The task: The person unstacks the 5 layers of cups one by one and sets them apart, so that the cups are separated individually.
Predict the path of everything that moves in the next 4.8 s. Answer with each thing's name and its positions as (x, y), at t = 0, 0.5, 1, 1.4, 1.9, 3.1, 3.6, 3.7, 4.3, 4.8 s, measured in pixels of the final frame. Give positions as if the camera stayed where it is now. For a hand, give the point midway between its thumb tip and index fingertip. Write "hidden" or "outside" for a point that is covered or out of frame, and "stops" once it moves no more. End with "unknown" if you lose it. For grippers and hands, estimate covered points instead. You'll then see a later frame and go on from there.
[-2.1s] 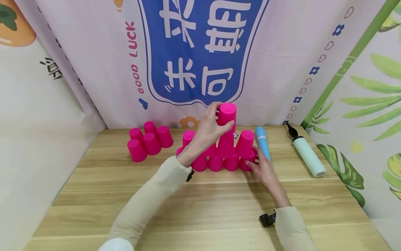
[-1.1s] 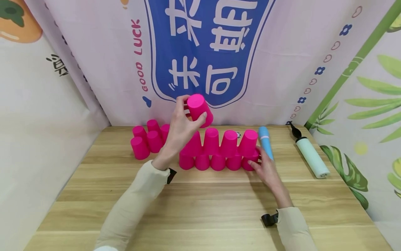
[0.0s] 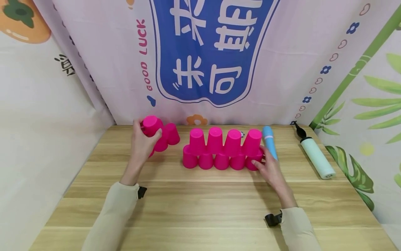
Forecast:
pink plastic cup: (153, 128) (156, 147) (158, 151) stops
pink plastic cup: (197, 141) (197, 141) (197, 141) (197, 141) (197, 141) (198, 140) (188, 136) (185, 136) (168, 133) (146, 131)
left hand: (148, 125) (149, 143) (150, 146) (150, 147) (149, 145) (193, 136) (182, 132) (178, 131) (160, 129) (141, 128)

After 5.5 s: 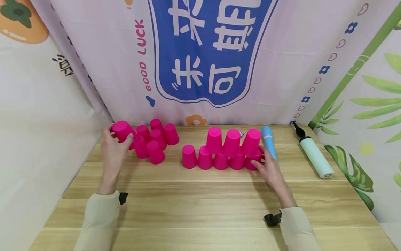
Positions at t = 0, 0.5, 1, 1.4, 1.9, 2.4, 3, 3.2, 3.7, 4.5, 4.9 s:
pink plastic cup: (124, 132) (118, 132) (122, 134) (127, 137) (129, 141) stops
pink plastic cup: (214, 139) (214, 139) (214, 139) (214, 139) (214, 139) (214, 139) (214, 139) (214, 139) (214, 139) (213, 138) (206, 131)
left hand: (117, 129) (110, 127) (115, 130) (119, 133) (122, 137) (120, 138) (143, 122) (180, 123) (209, 131) (208, 132) (200, 126)

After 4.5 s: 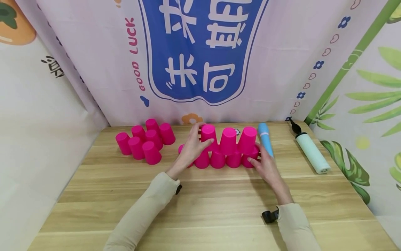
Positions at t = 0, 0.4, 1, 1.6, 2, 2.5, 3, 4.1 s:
pink plastic cup: (209, 137) (201, 130) (184, 130) (176, 132) (167, 135) (161, 138) (151, 138) (131, 144)
left hand: (203, 132) (195, 126) (178, 126) (169, 126) (162, 129) (154, 133) (145, 134) (125, 140)

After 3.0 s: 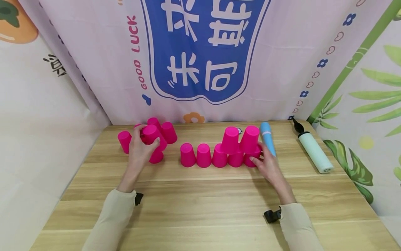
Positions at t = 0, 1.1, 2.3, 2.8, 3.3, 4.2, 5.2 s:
pink plastic cup: (153, 137) (133, 143) (121, 154) (123, 154) stops
pink plastic cup: (230, 139) (230, 139) (230, 139) (230, 139) (230, 139) (230, 139) (220, 133)
left hand: (147, 133) (127, 139) (113, 149) (115, 149) (125, 135) (226, 131) (216, 128)

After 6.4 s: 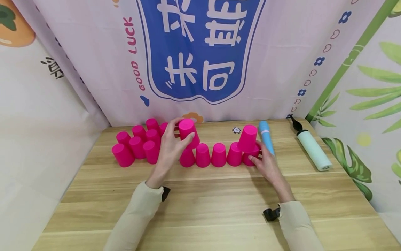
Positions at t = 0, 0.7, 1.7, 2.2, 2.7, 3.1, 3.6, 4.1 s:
pink plastic cup: (189, 132) (175, 136) (163, 142) (157, 147) (154, 152) (149, 156) (138, 157) (136, 159)
left hand: (183, 127) (169, 129) (157, 136) (151, 140) (147, 146) (142, 150) (132, 151) (129, 152)

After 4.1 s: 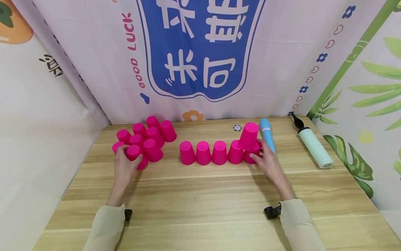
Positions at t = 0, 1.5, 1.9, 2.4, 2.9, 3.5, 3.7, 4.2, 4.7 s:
pink plastic cup: (249, 135) (249, 135) (249, 135) (249, 135) (249, 135) (248, 135) (247, 135) (241, 137) (234, 138)
left hand: (129, 151) (129, 145) (178, 129) (237, 125) (242, 127) (245, 130) (244, 130) (239, 133) (233, 134)

